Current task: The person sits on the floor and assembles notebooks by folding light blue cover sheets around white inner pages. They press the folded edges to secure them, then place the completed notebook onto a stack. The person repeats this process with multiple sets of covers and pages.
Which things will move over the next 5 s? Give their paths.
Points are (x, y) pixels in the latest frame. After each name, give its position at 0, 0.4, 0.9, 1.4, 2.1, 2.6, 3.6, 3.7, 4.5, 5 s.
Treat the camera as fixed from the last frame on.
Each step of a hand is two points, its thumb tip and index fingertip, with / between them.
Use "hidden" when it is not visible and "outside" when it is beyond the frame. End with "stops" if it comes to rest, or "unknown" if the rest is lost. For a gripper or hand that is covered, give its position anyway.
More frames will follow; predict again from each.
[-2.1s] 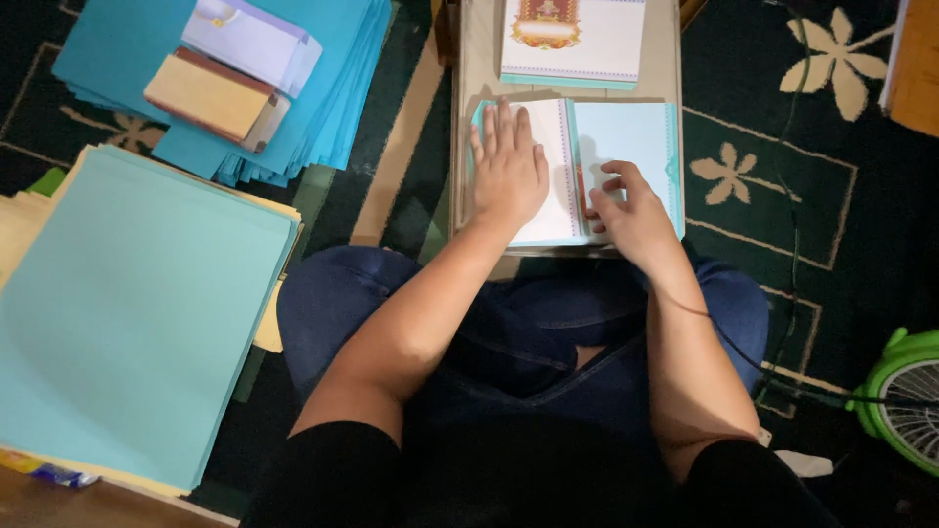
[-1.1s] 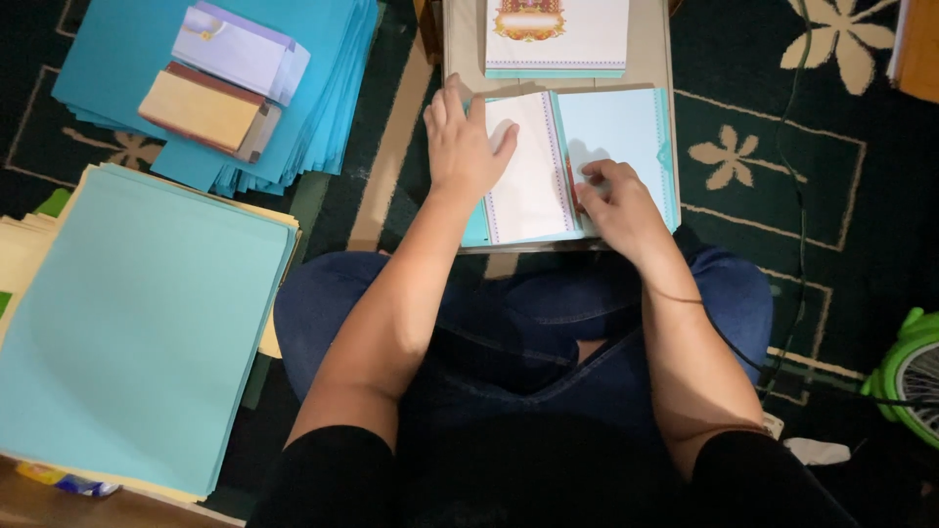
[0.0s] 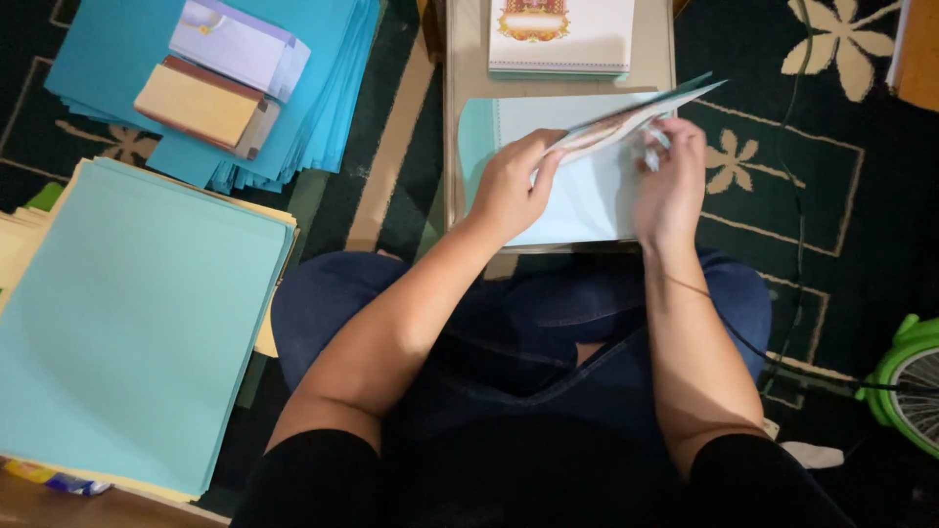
folded white and teal card with red ornament: (628, 120) (603, 86) (566, 13) (570, 50) stops
small beige lap table with wooden legs: (560, 89) (560, 89) (560, 89) (560, 89) (564, 121) (565, 111) (551, 31) (549, 28) (543, 35) (550, 122)
left hand: (565, 154)/(571, 136) (501, 120)/(483, 92) (503, 135)/(473, 98) (511, 141)/(480, 104) (530, 272)/(505, 164) (494, 249)/(506, 150) (483, 150)/(487, 49) (484, 147)/(485, 48) (492, 161)/(473, 57) (513, 256)/(462, 169)
right hand: (685, 131)/(666, 127) (667, 114)/(682, 88) (628, 15)/outside (624, 195)/(666, 145) (630, 249)/(669, 180) (630, 240)/(672, 170) (611, 146)/(651, 64) (609, 142)/(649, 61) (605, 146)/(644, 70) (606, 254)/(645, 187)

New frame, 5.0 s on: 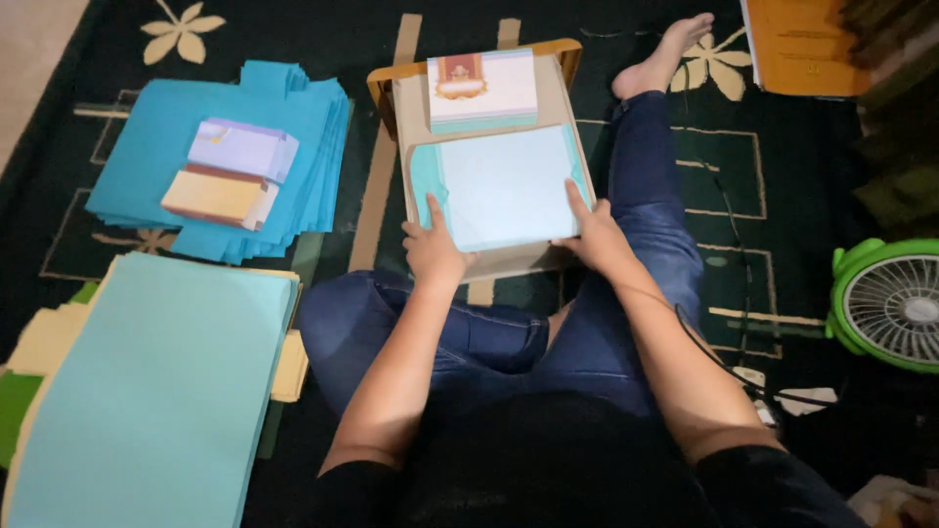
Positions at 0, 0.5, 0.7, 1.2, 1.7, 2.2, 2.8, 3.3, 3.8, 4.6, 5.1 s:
stack of light blue sheets with teal edges: (500, 189) (500, 189) (500, 189) (500, 189) (500, 189) (500, 189) (500, 189) (498, 215) (493, 233) (500, 219) (508, 213)
small beige lap table with wooden legs: (490, 157) (493, 176) (492, 178) (496, 182) (498, 168) stops
left hand: (480, 256)/(427, 196) (483, 274)/(424, 226) (483, 274)/(426, 228) (477, 277)/(427, 229) (515, 350)/(498, 316) (546, 332)/(540, 335) (445, 228)/(420, 216) (406, 225)/(403, 219) (420, 249)/(417, 277) (438, 249)/(432, 220) (445, 233)/(415, 204)
right hand: (555, 243)/(570, 184) (558, 267)/(573, 212) (561, 271)/(574, 213) (558, 277)/(573, 217) (560, 267)/(576, 210) (553, 266)/(574, 210) (549, 268)/(569, 213) (556, 264)/(573, 214) (561, 274)/(577, 224) (578, 222)/(592, 193) (586, 197)/(600, 178)

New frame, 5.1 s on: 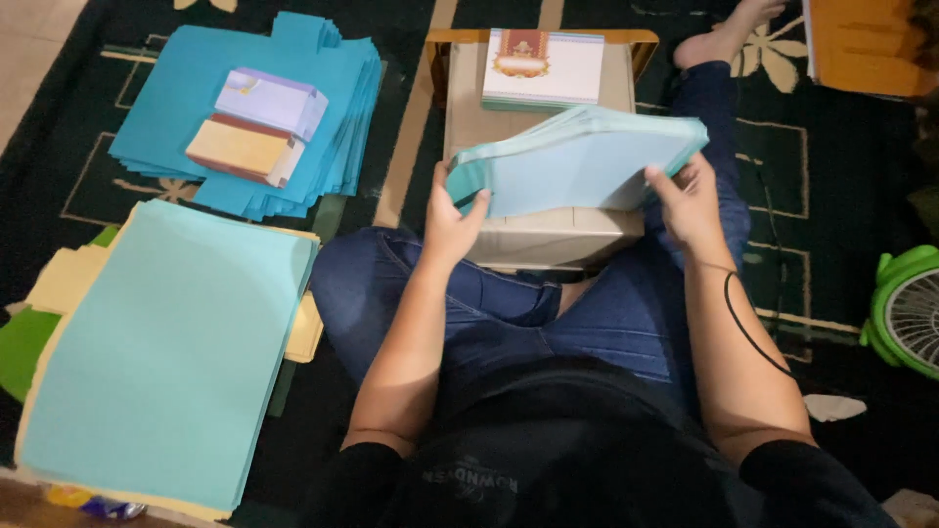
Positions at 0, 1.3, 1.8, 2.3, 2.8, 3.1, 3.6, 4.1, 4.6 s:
folded white and teal card with red ornament: hidden hidden (545, 186) (546, 183) (514, 191) stops
stack of light blue sheets with teal edges: (575, 164) (560, 188) (572, 183) stops
left hand: (487, 195)/(458, 161) (472, 189)/(447, 157) (564, 214)/(561, 180) (561, 208)/(560, 185) (534, 195)/(524, 157) (536, 199)/(535, 169) (530, 195)/(524, 166) (530, 194)/(526, 166) (525, 230)/(563, 187)
right hand: (640, 168)/(658, 148) (606, 190)/(615, 183) (613, 200)/(639, 173) (621, 201)/(581, 186) (568, 225)/(557, 210) (554, 192)/(544, 161) (555, 195)/(542, 163) (563, 225)/(550, 189) (610, 205)/(615, 167)

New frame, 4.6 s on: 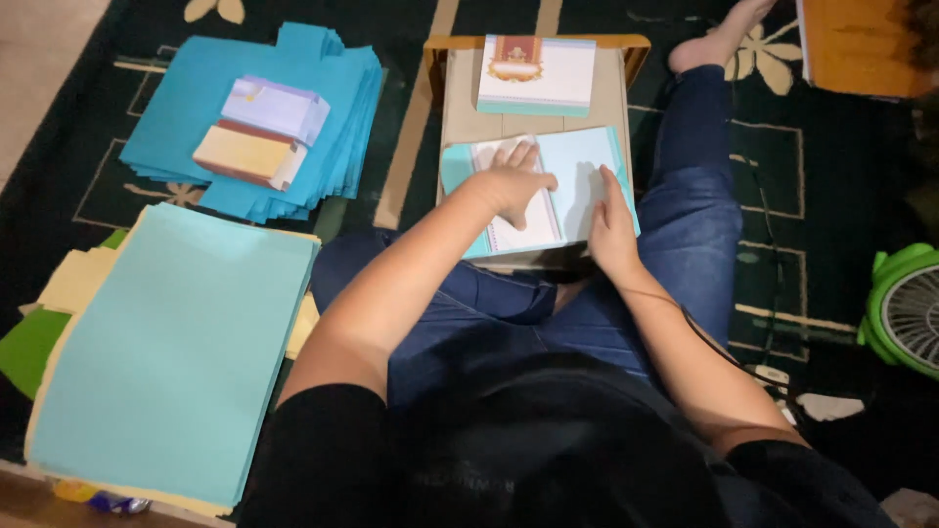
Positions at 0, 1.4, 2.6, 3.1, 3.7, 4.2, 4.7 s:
folded white and teal card with red ornament: (509, 195) (485, 210) (501, 204) (487, 209) stops
left hand: (519, 228)/(557, 186) (506, 194)/(500, 165) (506, 206)/(532, 198) (501, 195)/(511, 193) (495, 201)/(492, 158) (504, 196)/(489, 170) (498, 197)/(485, 165)
right hand: (601, 202)/(605, 165) (528, 224)/(511, 204) (558, 206)/(542, 187) (538, 228)/(522, 216) (517, 187)/(496, 173) (530, 213)/(510, 185) (517, 197)/(498, 169)

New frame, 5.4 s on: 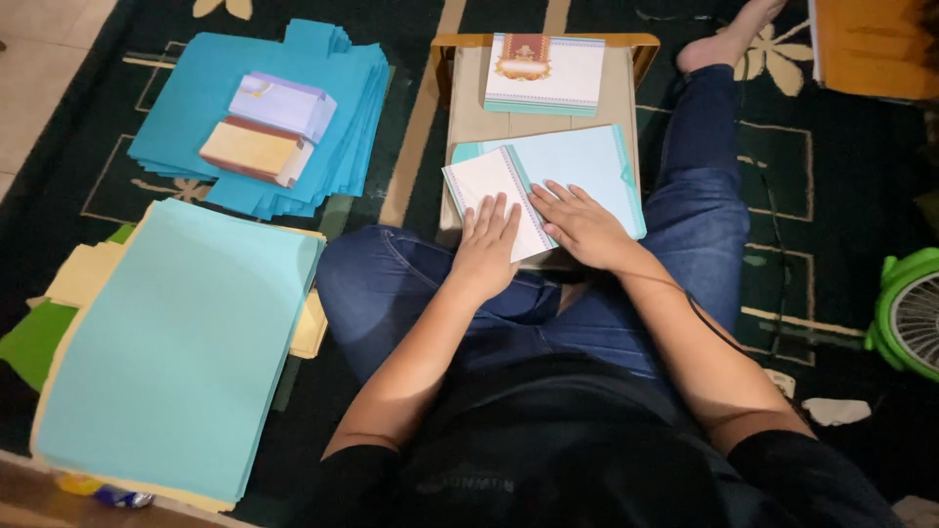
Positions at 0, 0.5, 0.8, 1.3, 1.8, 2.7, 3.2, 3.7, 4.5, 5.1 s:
folded white and teal card with red ornament: (499, 204) (548, 178) (568, 131) (556, 76) stops
white and teal card sheet with red ornament: hidden hidden hidden (537, 187) (547, 184) (526, 182) (508, 196) stops
left hand: (517, 258)/(518, 208) (506, 191)/(515, 206) (484, 200)/(472, 196) (532, 329)/(514, 332) (562, 199)/(556, 171) (550, 209)/(533, 177) (536, 186)/(550, 165) (531, 188)/(533, 162) (519, 188)/(525, 164) (523, 190)/(529, 163)
right hand: (544, 228)/(529, 198) (599, 188)/(593, 175) (623, 153)/(621, 150) (611, 79)/(623, 74) (609, 199)/(643, 173) (564, 219)/(550, 205) (570, 225)/(547, 206) (537, 171)/(533, 138) (555, 216)/(562, 189) (556, 204)/(558, 191)

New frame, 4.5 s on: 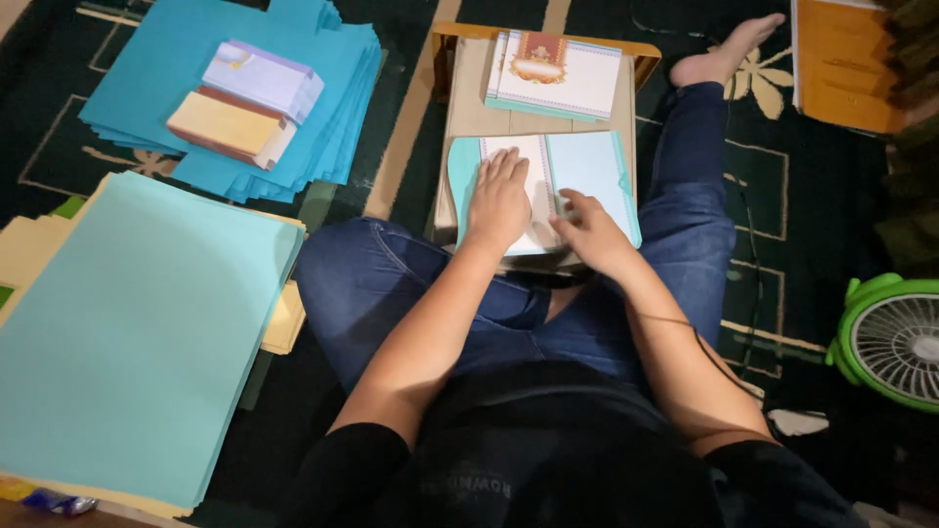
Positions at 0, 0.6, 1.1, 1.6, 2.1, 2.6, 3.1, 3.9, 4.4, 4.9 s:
white and teal card sheet with red ornament: (511, 194) (511, 192) (509, 186) (544, 140) (516, 172) (500, 188) (504, 190) stops
left hand: (518, 188)/(526, 163) (521, 190)/(530, 163) (531, 196)/(550, 178) (493, 153)/(494, 153) (490, 173)/(451, 127) (536, 199)/(526, 166) (529, 206)/(518, 169) (532, 203)/(521, 171) (538, 225)/(535, 186) (526, 205)/(521, 174)
right hand: (554, 219)/(561, 192) (556, 207)/(557, 193) (555, 211)/(544, 206) (610, 174)/(583, 159) (565, 205)/(582, 177) (548, 211)/(537, 198) (554, 213)/(531, 183) (558, 230)/(550, 213) (559, 218)/(549, 197) (547, 195)/(529, 161)

